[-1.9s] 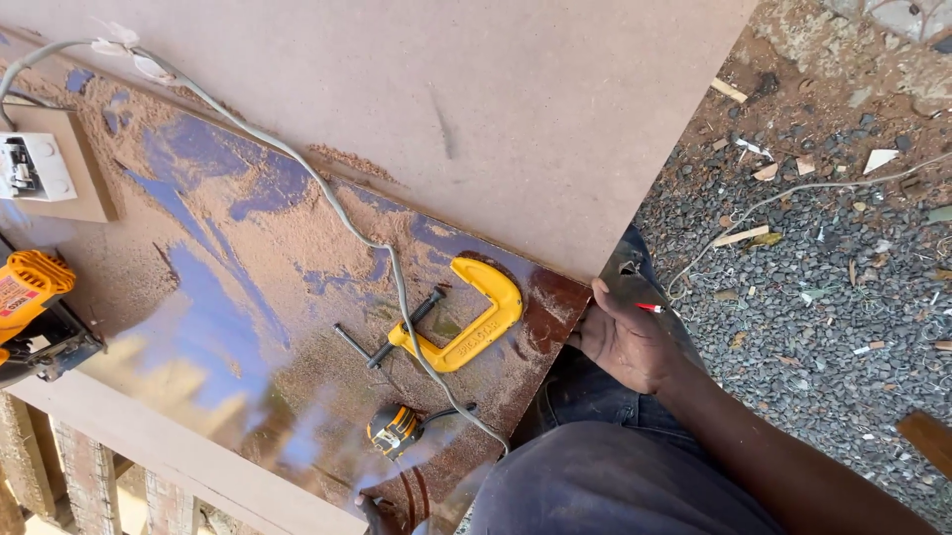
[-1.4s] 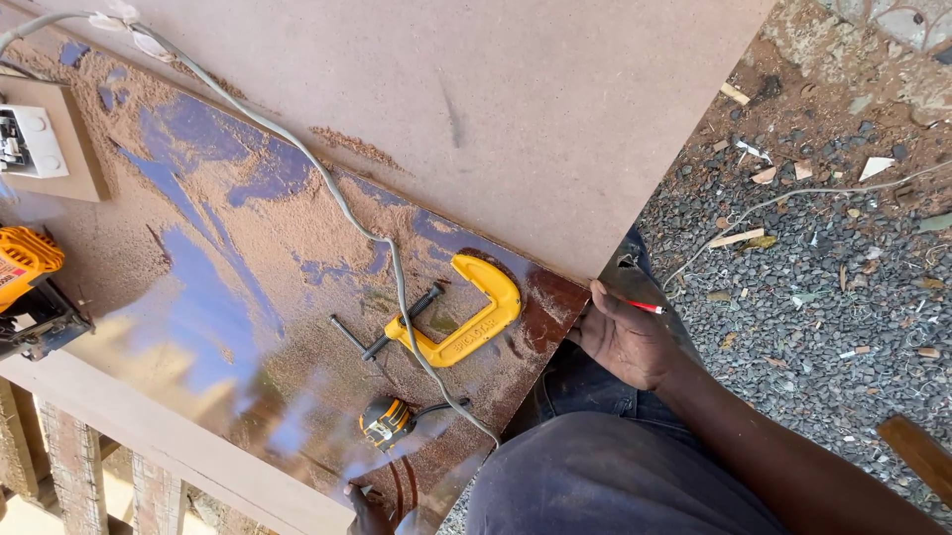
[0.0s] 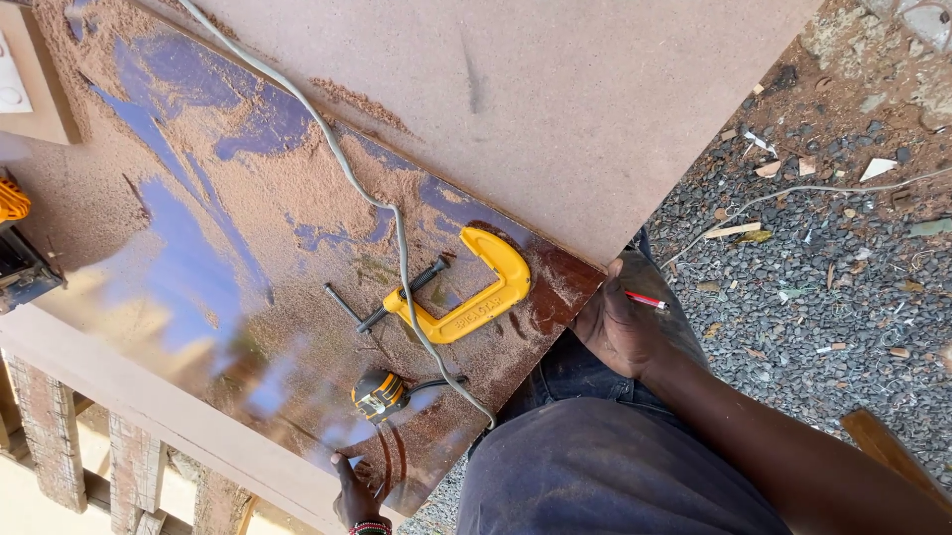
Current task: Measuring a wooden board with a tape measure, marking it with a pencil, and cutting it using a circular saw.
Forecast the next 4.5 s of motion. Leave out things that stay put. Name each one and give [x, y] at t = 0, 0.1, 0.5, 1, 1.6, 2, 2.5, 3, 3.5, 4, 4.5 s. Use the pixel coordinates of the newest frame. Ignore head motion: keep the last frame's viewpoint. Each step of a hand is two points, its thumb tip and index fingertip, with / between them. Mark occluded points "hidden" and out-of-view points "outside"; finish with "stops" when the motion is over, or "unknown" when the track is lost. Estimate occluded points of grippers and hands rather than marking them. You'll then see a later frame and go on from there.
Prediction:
yellow C-clamp: [476, 308] [476, 308] [476, 308] [469, 286] [576, 367] [571, 400] [577, 383] [565, 376] [563, 394] [567, 382] [564, 384]
red pencil: [644, 299] [645, 300] [679, 296] [463, 329] [637, 406] [612, 431] [622, 409] [607, 403] [609, 397] stops
glossy dark brown board: [260, 238] [260, 238] [274, 243] [252, 264] stops
left hand: [332, 452]/[367, 467] [332, 451]/[366, 469] [342, 437]/[340, 473] [451, 336]/[440, 341] [337, 421]/[308, 396] outside outside/[549, 485] [558, 500]/[514, 452] [554, 478]/[454, 373] [568, 467]/[484, 434] [590, 484]/[496, 422]
right hand: [619, 264]/[559, 247] [617, 264]/[560, 244] [647, 270]/[661, 263] [461, 327]/[439, 309] [588, 410]/[597, 377] [568, 423]/[579, 403] [577, 397]/[583, 392] [556, 387]/[566, 387] [559, 385]/[568, 386] [563, 372]/[570, 376] [562, 376]/[571, 376]

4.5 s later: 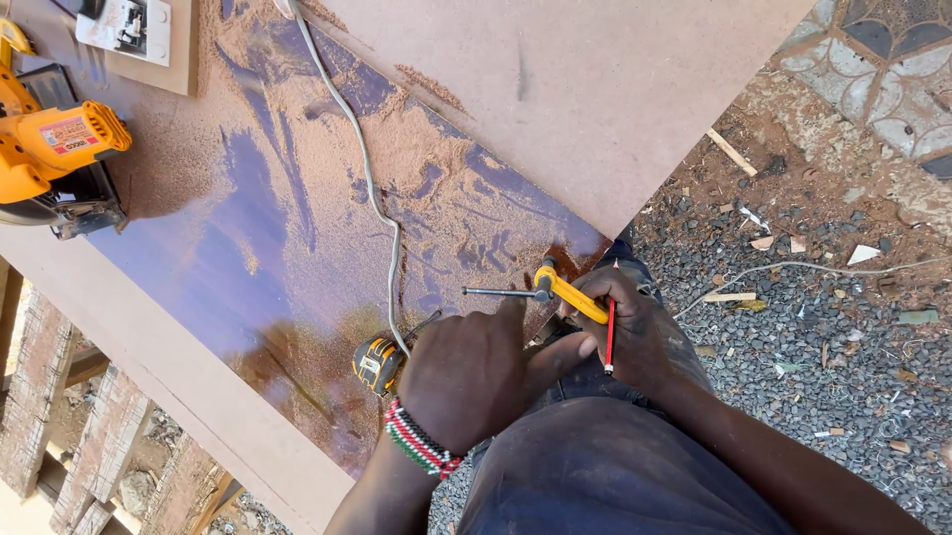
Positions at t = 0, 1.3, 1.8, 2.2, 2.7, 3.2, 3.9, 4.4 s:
red pencil: [610, 322] [609, 329] [838, 106] outside outside outside outside outside
left hand: [592, 358]/[512, 321] [581, 322]/[580, 324] [633, 255]/[565, 307] [634, 25]/[511, 24] outside outside outside outside
right hand: [571, 305]/[578, 308] [554, 346]/[547, 319] [778, 119]/[823, 113] outside outside outside outside outside

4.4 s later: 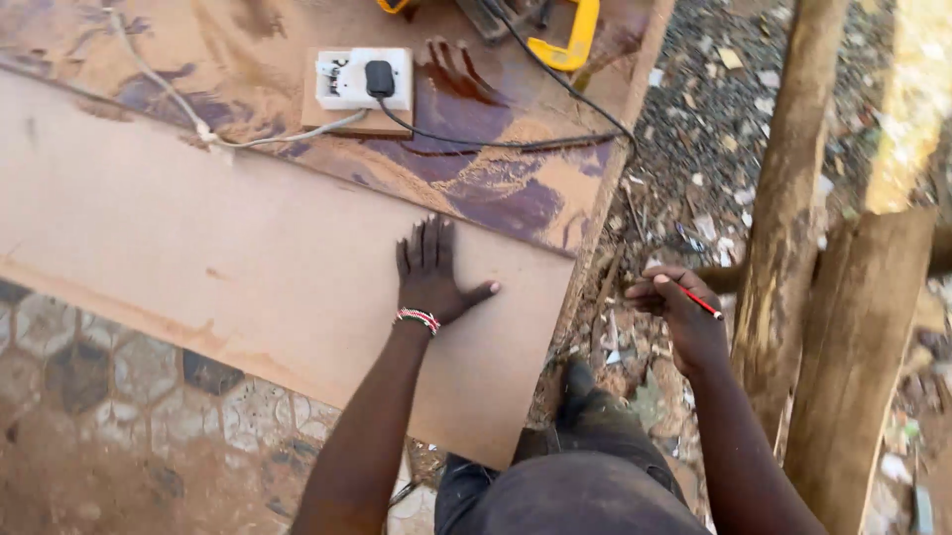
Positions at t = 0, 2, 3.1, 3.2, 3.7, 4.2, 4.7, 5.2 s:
yellow C-clamp: [577, 37] [674, 124] [642, 185] [636, 182] [609, 175] [624, 177] stops
red pencil: [695, 299] [733, 70] [687, 166] [678, 164] [646, 158] [665, 92] [664, 97] [662, 71]
left hand: [498, 289]/[449, 222] [522, 400]/[519, 400] [523, 390]/[523, 372] [523, 388]/[523, 370] [520, 386]/[521, 371] [533, 381]/[533, 381] [547, 382]/[551, 379] [552, 378]/[557, 375]
right hand: [661, 278]/[647, 271] [686, 118]/[672, 125] [643, 195]/[645, 189] [634, 189]/[639, 184] [600, 179]/[611, 180] [626, 119]/[625, 102] [609, 136]/[604, 122] [613, 122]/[619, 93]

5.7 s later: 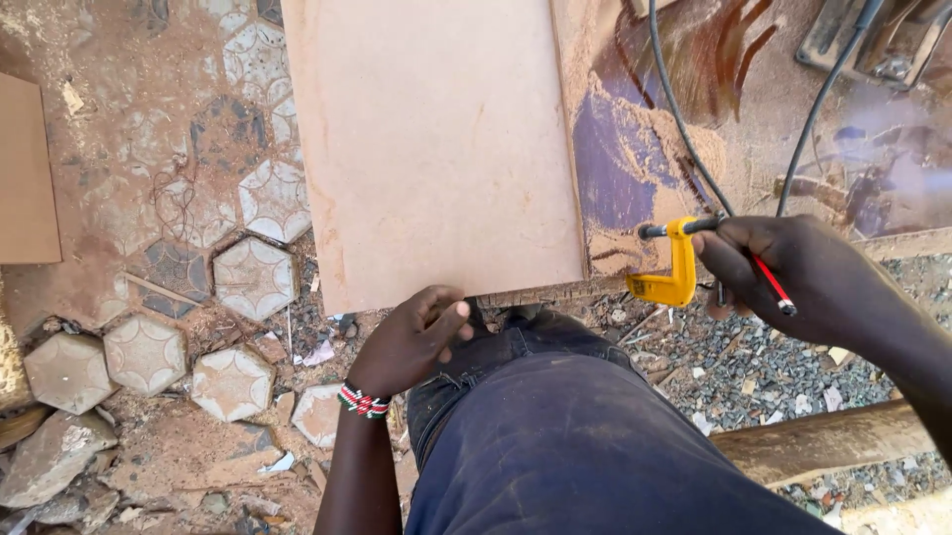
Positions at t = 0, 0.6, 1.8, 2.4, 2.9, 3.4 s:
red pencil: [766, 276] [715, 243] [754, 143] [256, 270] [135, 108] [489, 189]
orange circular saw: [870, 40] [870, 40] [870, 40] hidden hidden [587, 401]
left hand: [469, 307]/[469, 300] [568, 288]/[567, 260] [784, 111]/[807, 63] [280, 266]/[285, 261] [159, 119]/[172, 126] [475, 225]/[493, 199]
right hand: [713, 256]/[729, 296] [677, 250]/[712, 232] [683, 145]/[687, 135] unknown

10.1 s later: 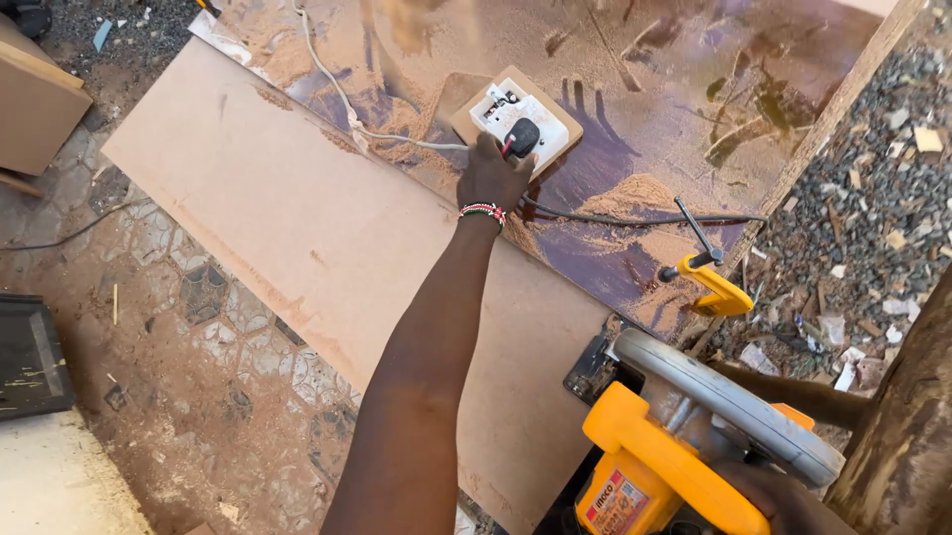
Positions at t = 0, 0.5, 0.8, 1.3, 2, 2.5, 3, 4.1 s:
red pencil: [509, 146] [382, 159] [352, 179] [515, 132] [517, 113] [523, 118] [525, 130] [524, 130]
orange circular saw: [684, 443] [535, 352] [479, 343] [484, 363] stops
white power socket on a wooden base: [519, 126] [502, 139] [502, 139] [517, 115] [522, 102] [518, 105] [515, 111] [515, 114]
left hand: [534, 157]/[502, 151] [404, 167]/[387, 186] [369, 186]/[365, 196] [522, 152]/[505, 135] [536, 141]/[512, 123] [540, 146]/[511, 125] [534, 152]/[513, 133] [534, 153]/[517, 126]
right hand: [726, 529]/[722, 515] [517, 450]/[518, 426] [458, 435]/[449, 391] [576, 142]/[572, 102] [533, 166]/[550, 101] [525, 170]/[545, 103] stops

